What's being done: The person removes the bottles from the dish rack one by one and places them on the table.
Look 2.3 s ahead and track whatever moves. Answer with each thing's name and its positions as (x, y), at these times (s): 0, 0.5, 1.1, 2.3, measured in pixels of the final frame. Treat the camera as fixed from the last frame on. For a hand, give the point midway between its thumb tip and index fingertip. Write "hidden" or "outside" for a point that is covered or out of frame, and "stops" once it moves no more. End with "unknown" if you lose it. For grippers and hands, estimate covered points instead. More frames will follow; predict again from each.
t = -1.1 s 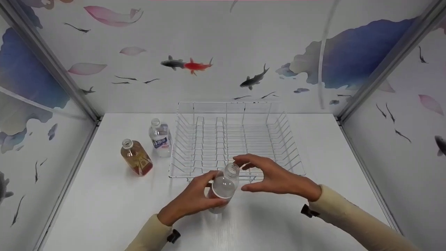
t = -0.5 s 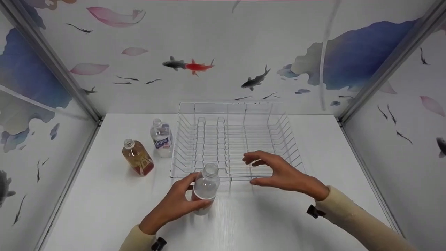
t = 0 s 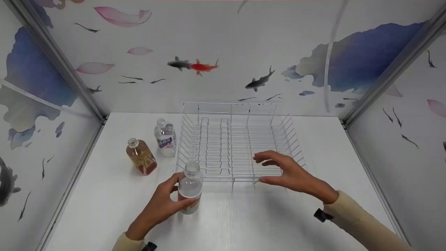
clear plastic bottle with red and white label: (190, 188) (169, 189) (155, 186) (144, 183)
left hand: (198, 186) (177, 185) (162, 183) (148, 183)
right hand: (259, 168) (270, 163) (277, 161) (278, 162)

